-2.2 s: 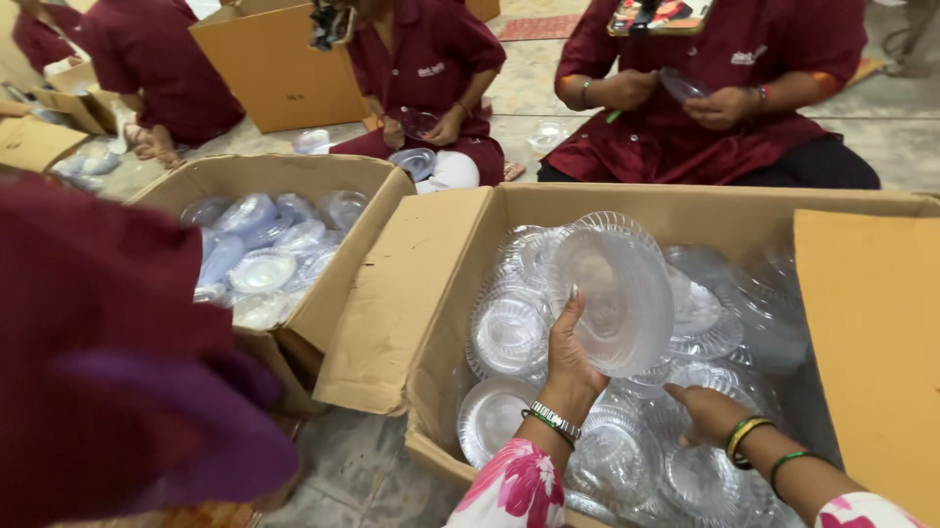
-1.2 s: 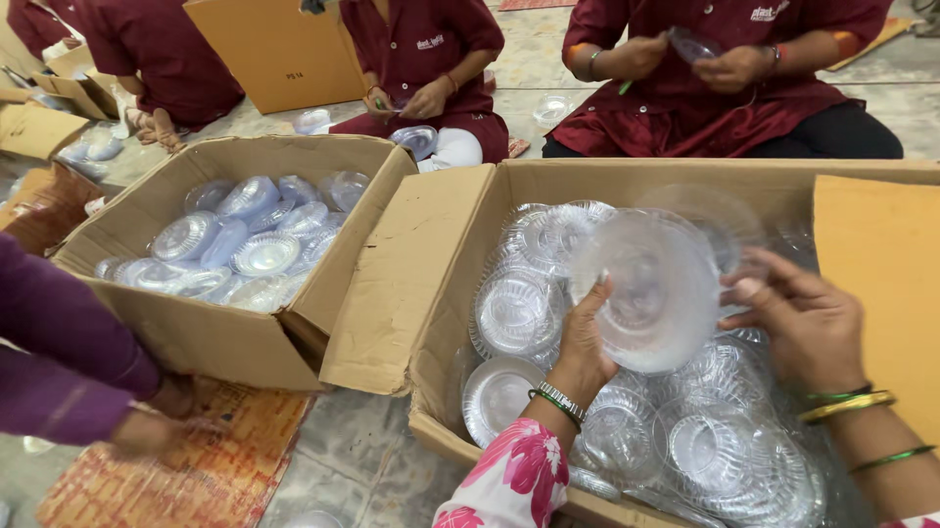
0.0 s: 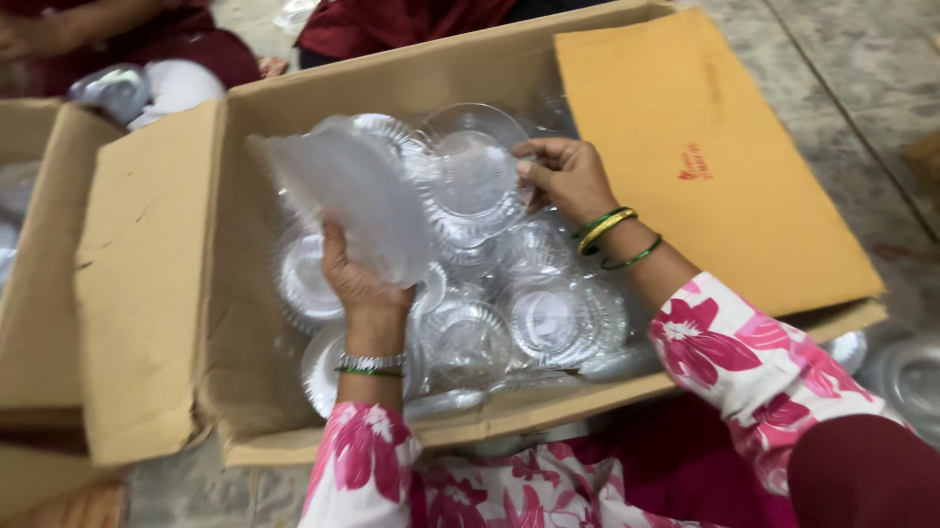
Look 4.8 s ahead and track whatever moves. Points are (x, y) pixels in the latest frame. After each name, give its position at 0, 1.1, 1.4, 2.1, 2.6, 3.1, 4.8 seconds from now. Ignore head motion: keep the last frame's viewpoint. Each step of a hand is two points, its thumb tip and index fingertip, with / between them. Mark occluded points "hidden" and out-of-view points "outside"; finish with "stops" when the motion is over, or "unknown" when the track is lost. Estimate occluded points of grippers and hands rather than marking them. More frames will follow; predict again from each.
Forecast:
stack of clear plastic plates: (352, 202) (407, 237) (410, 225) (431, 216) (384, 192) (402, 191) (430, 227)
left hand: (321, 217)/(359, 186) (343, 212)/(371, 191) (341, 217)/(367, 184) (366, 207)/(394, 181) (341, 202)/(366, 174) (354, 203)/(379, 181) (365, 211)/(394, 191)
right hand: (524, 169)/(518, 156) (536, 304)/(529, 286) (525, 230)/(517, 227) (512, 179)/(505, 197) (523, 245)/(522, 243) (534, 130)/(536, 122) (517, 171)/(498, 183)

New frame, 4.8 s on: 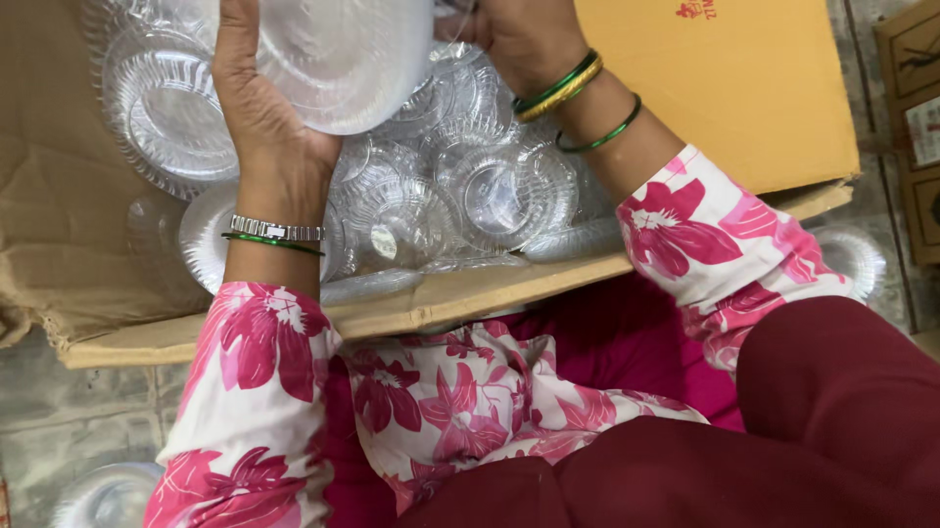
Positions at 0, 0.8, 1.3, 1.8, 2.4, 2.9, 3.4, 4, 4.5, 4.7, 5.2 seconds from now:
stack of clear plastic plates: (341, 44) hidden hidden hidden (305, 9) (337, 18) (459, 154) (688, 398) (701, 394) (708, 386) (683, 352)
right hand: outside (492, 180)/(475, 152) (523, 130)/(518, 108) outside outside outside (500, 216)/(616, 100) (679, 422)/(777, 377) (687, 386)/(762, 348) (687, 368)/(758, 333) (674, 366)/(736, 341)

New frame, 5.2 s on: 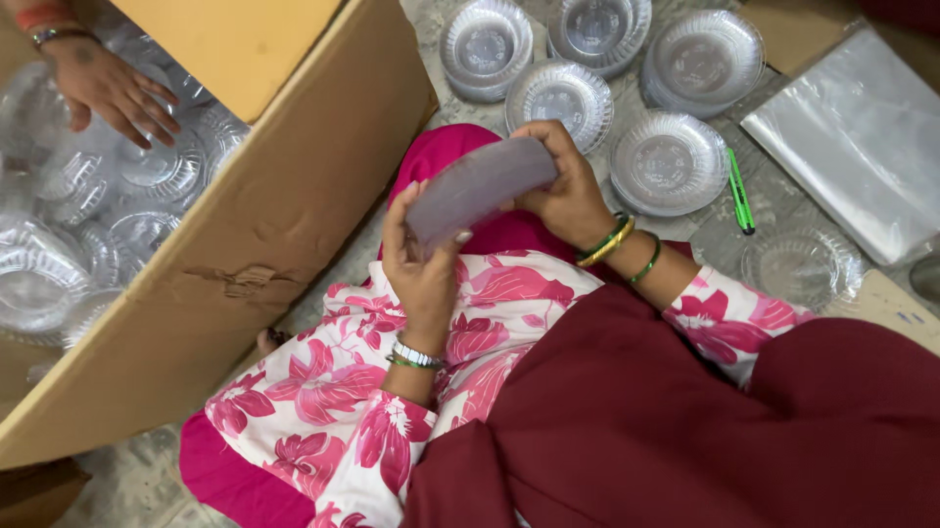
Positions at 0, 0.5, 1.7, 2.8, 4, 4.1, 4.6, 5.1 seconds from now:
stack of clear plastic plates: (480, 188) (435, 226) (429, 361) (435, 372) (428, 390) (428, 389) (431, 388) (436, 380)
green utility knife: (740, 191) (740, 191) (813, 106) (421, 246) (446, 285) (445, 287) (435, 253) (454, 243)
left hand: (475, 239)/(415, 189) (394, 224)/(379, 206) (396, 378)/(390, 267) (412, 379)/(377, 272) (427, 381)/(386, 282) (427, 380)/(387, 280) (435, 377)/(395, 272) (432, 370)/(396, 266)
right hand: (501, 204)/(515, 144) (452, 254)/(471, 177) (776, 120)/(800, 97) (425, 287)/(415, 277) (455, 308)/(435, 301) (448, 308)/(430, 297) (450, 284)/(448, 284) (470, 274)/(469, 272)

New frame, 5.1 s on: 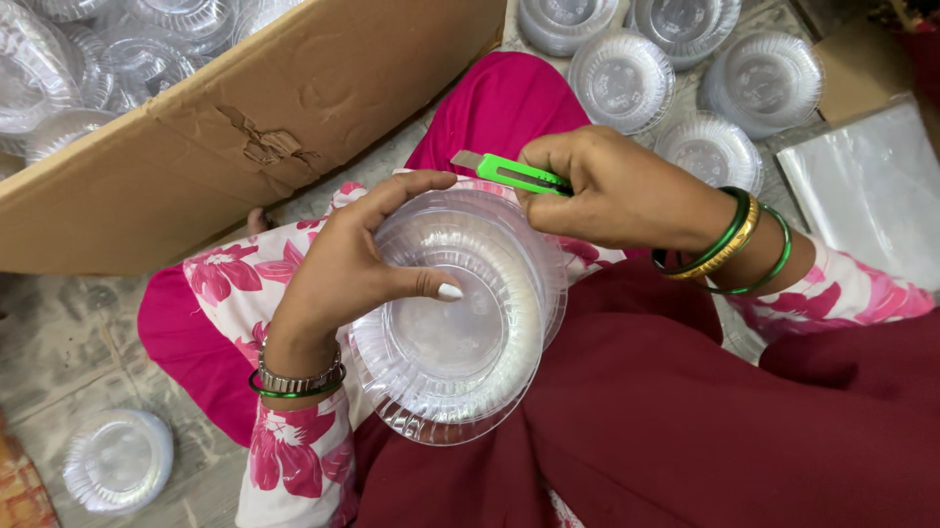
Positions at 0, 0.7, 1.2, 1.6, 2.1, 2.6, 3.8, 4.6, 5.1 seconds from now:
stack of clear plastic plates: (458, 311) (463, 295) (471, 297) (474, 310) (476, 316) (468, 307) (449, 171) (435, 172) (477, 286)
green utility knife: (520, 176) (534, 169) (498, 190) (503, 207) (511, 217) (500, 204) hidden hidden (555, 175)
left hand: (457, 299)/(450, 183) (450, 267)/(447, 188) (457, 253)/(460, 193) (457, 262)/(463, 208) (459, 268)/(465, 215) (449, 259)/(451, 207) (440, 190)/(456, 150) (437, 209)/(442, 151) (461, 242)/(457, 176)
right hand: (528, 213)/(525, 212) (534, 155)/(527, 178) (481, 174)/(500, 210) (492, 197)/(523, 219) (503, 208)/(530, 228) (489, 188)/(511, 215) unknown

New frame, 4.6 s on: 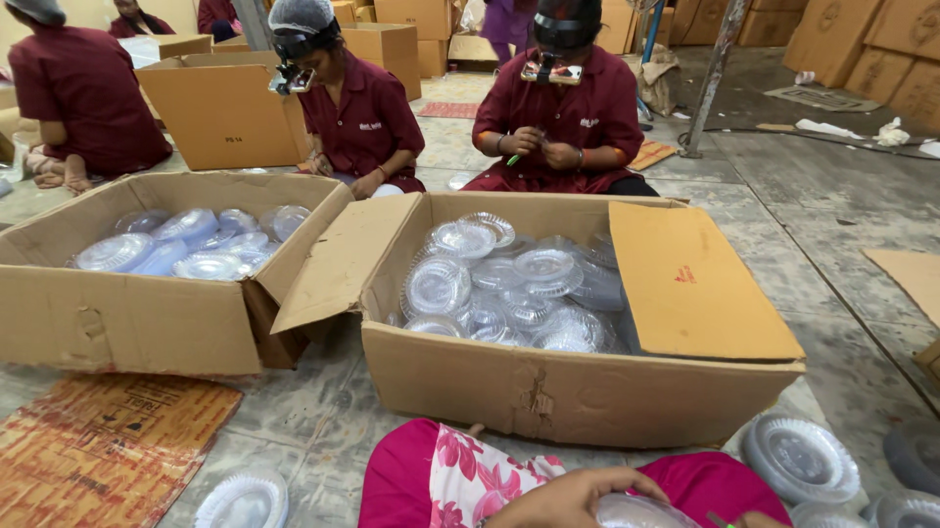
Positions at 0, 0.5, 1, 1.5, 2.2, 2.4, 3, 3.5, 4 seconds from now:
stack of clear plastic plates: (642, 515) outside outside outside outside outside outside outside outside
left hand: outside/(655, 504) outside outside outside outside outside outside outside outside/(594, 525)

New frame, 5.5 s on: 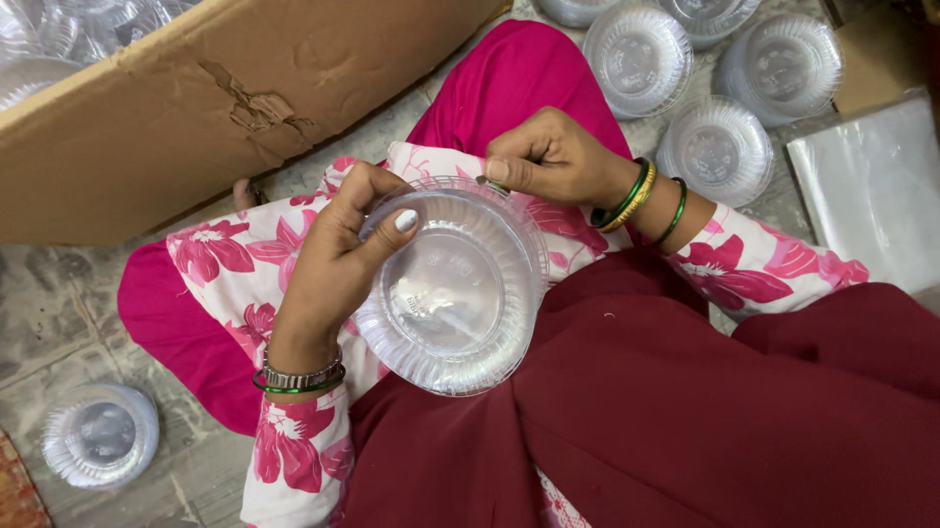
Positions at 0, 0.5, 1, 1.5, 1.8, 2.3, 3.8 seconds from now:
stack of clear plastic plates: (449, 287) (437, 284) (432, 285) (432, 287) (431, 289) (437, 287) (404, 254)
green utility knife: (496, 186) (483, 184) (470, 183) (493, 195) (486, 193) (474, 189) (482, 195)
left hand: (411, 220)/(403, 206) (394, 221)/(385, 208) (388, 222)/(381, 207) (384, 222)/(378, 210) (383, 224)/(377, 213) (391, 223)/(387, 209) (353, 241)/(405, 202)
right hand: (493, 176)/(521, 197) (479, 168)/(501, 194) (468, 168)/(493, 194) (487, 182)/(494, 203) (483, 192)/(502, 210) (471, 177)/(495, 200) (448, 250)/(409, 175)

